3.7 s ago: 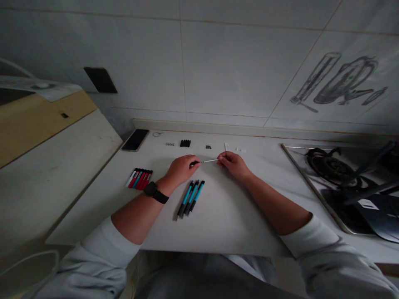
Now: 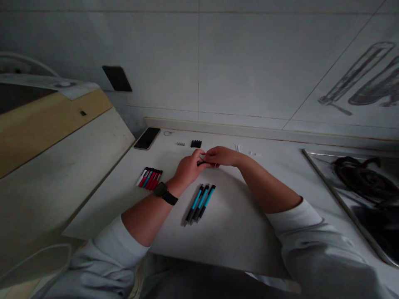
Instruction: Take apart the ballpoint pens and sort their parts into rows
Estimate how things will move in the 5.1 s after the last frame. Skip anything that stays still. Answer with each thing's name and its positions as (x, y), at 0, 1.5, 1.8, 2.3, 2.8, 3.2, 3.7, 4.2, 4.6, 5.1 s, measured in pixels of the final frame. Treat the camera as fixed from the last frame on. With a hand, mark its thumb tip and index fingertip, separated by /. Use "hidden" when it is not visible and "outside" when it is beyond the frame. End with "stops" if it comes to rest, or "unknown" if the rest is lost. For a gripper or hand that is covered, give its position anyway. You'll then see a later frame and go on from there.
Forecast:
black pen grip: (201, 163) (210, 162) (209, 161) (210, 161) (207, 165) (207, 166) (207, 166) (210, 168) (212, 155) (205, 145)
left hand: (209, 165)/(206, 154) (206, 155)/(202, 170) (206, 154)/(202, 168) (206, 155)/(202, 169) (185, 145)/(184, 150) (174, 147)/(172, 147) (176, 148)/(173, 146) (192, 149)/(188, 151) (199, 165)/(198, 167) (201, 165)/(199, 166)
right hand: (204, 161)/(208, 165) (213, 159)/(213, 167) (213, 160)/(212, 164) (211, 163)/(212, 163) (210, 164)/(211, 166) (209, 164)/(210, 166) (209, 164)/(210, 166) (212, 160)/(212, 165) (216, 153)/(214, 151) (205, 140)/(207, 139)

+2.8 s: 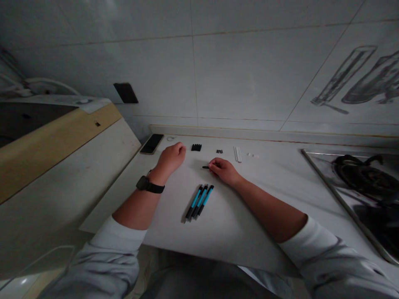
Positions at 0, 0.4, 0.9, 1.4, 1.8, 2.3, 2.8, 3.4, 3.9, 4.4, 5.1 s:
black pen grip: (206, 167) (206, 167) (206, 167) (209, 169) (210, 157) (205, 148) stops
blue pen barrel: (208, 195) (208, 195) (208, 195) (208, 195) (208, 195) (208, 195) (208, 195) (208, 196) (212, 198) (215, 191) (219, 167)
black pen grip: (201, 209) (201, 209) (201, 209) (201, 209) (201, 209) (201, 209) (201, 209) (200, 210) (206, 211) (206, 201) (204, 166)
left hand: (185, 148)/(184, 153) (176, 151)/(174, 151) (178, 151)/(176, 150) (192, 152)/(189, 154) (199, 167)/(198, 169) (201, 167)/(199, 168) (201, 167)/(199, 169) (203, 165)/(202, 168) (203, 167)/(201, 169) (203, 167)/(201, 169) (210, 169)/(210, 167)
right hand: (209, 166)/(210, 168) (208, 166)/(210, 168) (208, 165)/(210, 168) (211, 162)/(211, 167) (214, 155)/(212, 154) (206, 143)/(207, 142) (209, 139)/(208, 141) (213, 190)/(209, 190) (216, 187)/(213, 191) (220, 186)/(216, 187) (226, 169)/(223, 166)

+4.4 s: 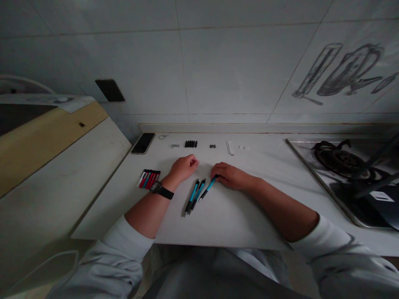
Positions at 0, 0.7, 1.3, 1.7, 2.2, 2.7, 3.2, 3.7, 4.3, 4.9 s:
blue pen barrel: (211, 184) (213, 161) (212, 162) (213, 162) (212, 164) (213, 164) (213, 165) (213, 163) (218, 161) (229, 160)
black pen grip: (204, 194) (199, 161) (200, 162) (200, 162) (201, 163) (202, 163) (202, 163) (201, 162) (201, 163) (199, 165)
left hand: (198, 162)/(196, 165) (204, 163)/(205, 161) (204, 163)/(207, 164) (205, 165)/(206, 163) (206, 165)/(207, 164) (206, 166)/(207, 165) (206, 165)/(207, 164) (206, 165)/(207, 164) (205, 165)/(209, 161) (201, 166)/(205, 165)
right hand: (216, 179)/(212, 180) (220, 162)/(217, 160) (217, 162)/(216, 165) (217, 164)/(214, 163) (215, 165)/(213, 164) (215, 166)/(214, 164) (216, 165)/(215, 166) (216, 166)/(214, 164) (219, 162)/(218, 159) (230, 159)/(229, 155)

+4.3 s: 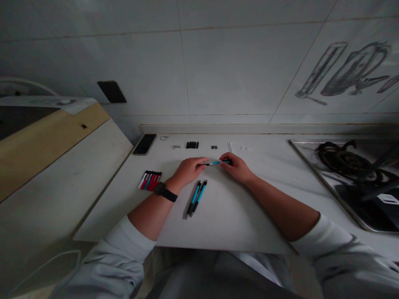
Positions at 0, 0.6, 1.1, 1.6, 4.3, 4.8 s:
blue pen barrel: (219, 162) (230, 161) (235, 159) (249, 143) (162, 178) (162, 178)
right hand: (221, 163)/(220, 161) (231, 160)/(231, 157) (235, 158)/(236, 152) (254, 138)/(253, 143) (161, 158)/(165, 157) (229, 166)/(226, 164)

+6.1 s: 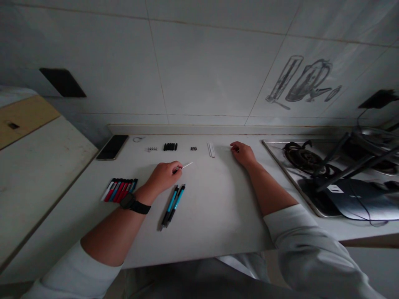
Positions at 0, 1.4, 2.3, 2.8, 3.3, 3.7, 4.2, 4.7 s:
white ink refill: (186, 165) (189, 164) (188, 164) (192, 170) (192, 167) (194, 162) (198, 155) (228, 122)
right hand: (234, 150)/(230, 146) (222, 151)/(220, 146) (232, 146)/(229, 143) (198, 173)/(195, 173) (199, 169)/(198, 171) (202, 163)/(202, 166) (211, 149)/(212, 152) (229, 117)/(228, 118)

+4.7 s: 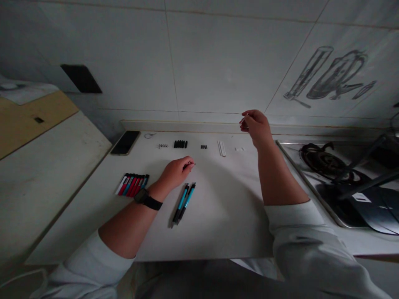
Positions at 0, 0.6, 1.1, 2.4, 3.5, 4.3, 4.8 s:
white ink refill: (244, 120) (227, 144) (225, 146) (224, 150) stops
small pen spring: (194, 164) (195, 165) (195, 166) (194, 164) (193, 161) (208, 145) (207, 147)
left hand: (193, 166)/(194, 167) (194, 167)/(195, 168) (194, 168)/(195, 168) (193, 167)/(194, 167) (193, 165)/(193, 162) (194, 167)/(194, 166) (195, 165)/(192, 158)
right hand: (244, 116)/(242, 117) (227, 142)/(225, 140) (226, 140)/(224, 139) (212, 140)/(212, 144) (195, 161)/(196, 162) (211, 144)/(209, 145) (205, 141)/(204, 143)

